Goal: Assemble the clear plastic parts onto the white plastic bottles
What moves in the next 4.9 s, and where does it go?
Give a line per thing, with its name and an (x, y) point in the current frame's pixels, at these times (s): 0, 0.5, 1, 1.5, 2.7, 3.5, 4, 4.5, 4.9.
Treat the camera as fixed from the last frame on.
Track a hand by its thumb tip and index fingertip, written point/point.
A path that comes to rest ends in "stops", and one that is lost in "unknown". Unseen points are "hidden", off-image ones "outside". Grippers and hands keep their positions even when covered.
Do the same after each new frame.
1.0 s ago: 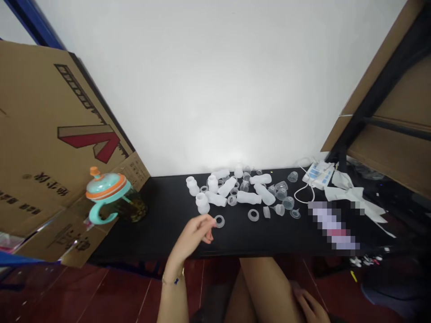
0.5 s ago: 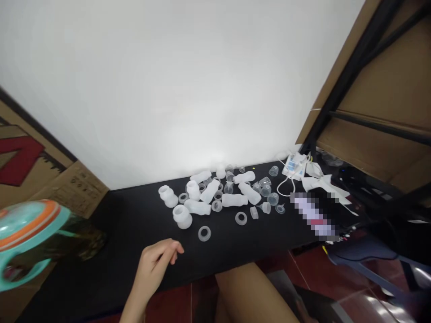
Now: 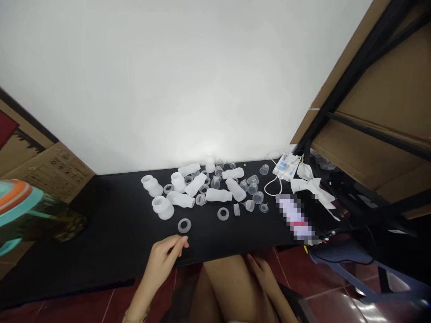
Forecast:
white plastic bottle: (219, 195) (219, 195) (219, 195) (219, 195) (218, 192) (214, 186) (214, 185) (209, 181) (209, 180)
white plastic bottle: (236, 189) (236, 189) hidden hidden (239, 194) (228, 185) (228, 183) (225, 184) (220, 185)
left hand: (186, 239)/(186, 250) (229, 198)/(228, 182) (212, 186)/(212, 184) (211, 185)/(210, 182) (222, 197)/(218, 186) (218, 190)/(213, 180) (216, 189)/(212, 176) (209, 186)/(205, 174) (206, 187)/(205, 174)

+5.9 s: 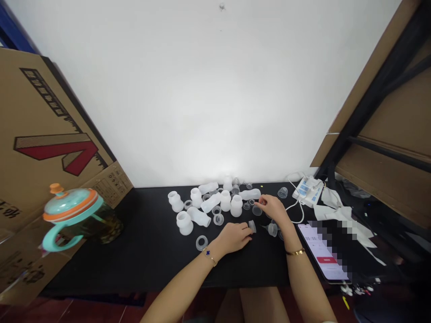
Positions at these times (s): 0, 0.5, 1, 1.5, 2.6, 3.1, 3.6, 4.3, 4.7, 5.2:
clear plastic collar ring: (252, 227) (249, 220) (255, 240) (250, 235) hidden (245, 222) (246, 218) (229, 207) (227, 206) (226, 205)
clear bottle nipple: (246, 206) (246, 206) (246, 206) (246, 206) (247, 206) (255, 197) (257, 199) (254, 204) (248, 213) (235, 222)
left hand: (251, 239)/(252, 236) (243, 227)/(244, 227) (259, 246)/(263, 230) (254, 241)/(257, 230) (251, 235)/(250, 231) (245, 228)/(246, 226) (247, 221)/(246, 222) (226, 203)/(227, 203) (227, 204)/(226, 204) (223, 202)/(223, 201)
right hand: (256, 201)/(262, 206) (256, 201)/(260, 205) (256, 201)/(260, 205) (256, 198)/(256, 200) (250, 202)/(249, 204) (257, 193)/(256, 194) (262, 191)/(261, 193) (250, 197)/(250, 200) (243, 206)/(243, 210) (234, 215)/(232, 217)

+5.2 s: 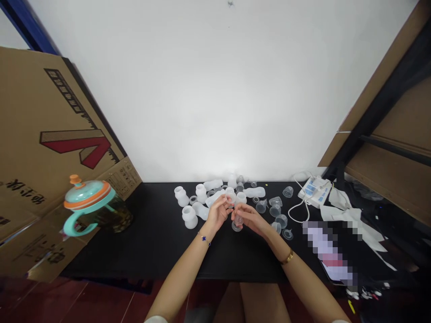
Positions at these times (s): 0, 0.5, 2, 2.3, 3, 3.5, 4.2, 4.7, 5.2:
clear bottle nipple: (238, 218) (235, 211) (238, 207) (239, 206) (238, 206) (239, 207) (238, 207) stops
left hand: (227, 198)/(227, 197) (224, 196)/(226, 197) (222, 194)/(228, 198) (233, 205)/(230, 194) (238, 213)/(238, 198) (237, 213)/(234, 199) (235, 211)/(233, 196) (237, 212)/(235, 198) (238, 214)/(237, 200)
right hand: (238, 211)/(236, 213) (238, 218)/(234, 206) (244, 203)/(237, 203) (242, 206)/(240, 201) (240, 206)/(240, 204) (239, 207)/(241, 206) (238, 206)/(238, 210) stops

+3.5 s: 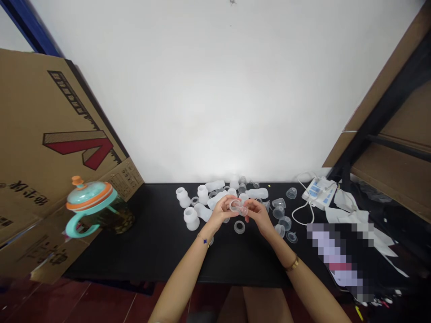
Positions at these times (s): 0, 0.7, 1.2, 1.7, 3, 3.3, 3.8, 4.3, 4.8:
left hand: (240, 215)/(236, 200) (238, 213)/(236, 198) (240, 214)/(238, 199) (241, 216)/(239, 201) (239, 207)/(239, 203) (240, 208)/(241, 205) (238, 206)/(238, 204) (237, 205)/(236, 205) (239, 209)/(238, 202)

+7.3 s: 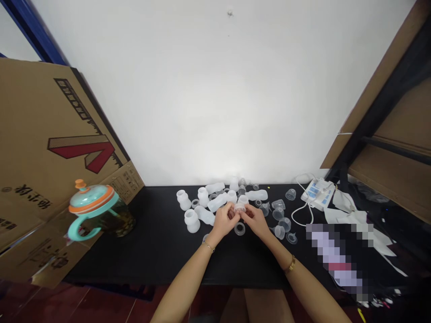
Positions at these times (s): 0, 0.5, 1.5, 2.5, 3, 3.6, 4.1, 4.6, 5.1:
left hand: (239, 213)/(236, 215) (238, 213)/(235, 215) (238, 213)/(233, 216) (238, 213)/(233, 217) (237, 212)/(234, 217) (237, 212)/(233, 217) (239, 211)/(237, 215) (239, 209)/(238, 204) (235, 205)/(239, 202)
right hand: (239, 211)/(238, 213) (240, 212)/(240, 215) (240, 212)/(242, 218) (240, 211)/(243, 218) (240, 211)/(243, 217) (240, 211)/(245, 220) (241, 210)/(246, 218) (242, 208)/(243, 216) (240, 210)/(240, 201)

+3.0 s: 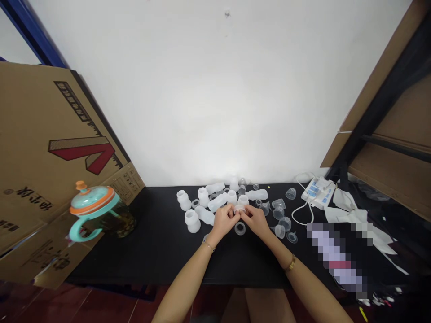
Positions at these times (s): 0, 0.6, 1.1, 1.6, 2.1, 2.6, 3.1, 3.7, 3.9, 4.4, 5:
left hand: (238, 212)/(234, 217) (237, 212)/(233, 217) (239, 211)/(237, 214) (239, 208)/(238, 204) (235, 205)/(239, 202) (237, 207)/(237, 202) (236, 207)/(236, 204) stops
right hand: (240, 211)/(243, 217) (240, 211)/(245, 219) (241, 210)/(246, 217) (242, 208)/(243, 215) (240, 209)/(240, 201) (242, 207)/(243, 204) (240, 210)/(241, 204) stops

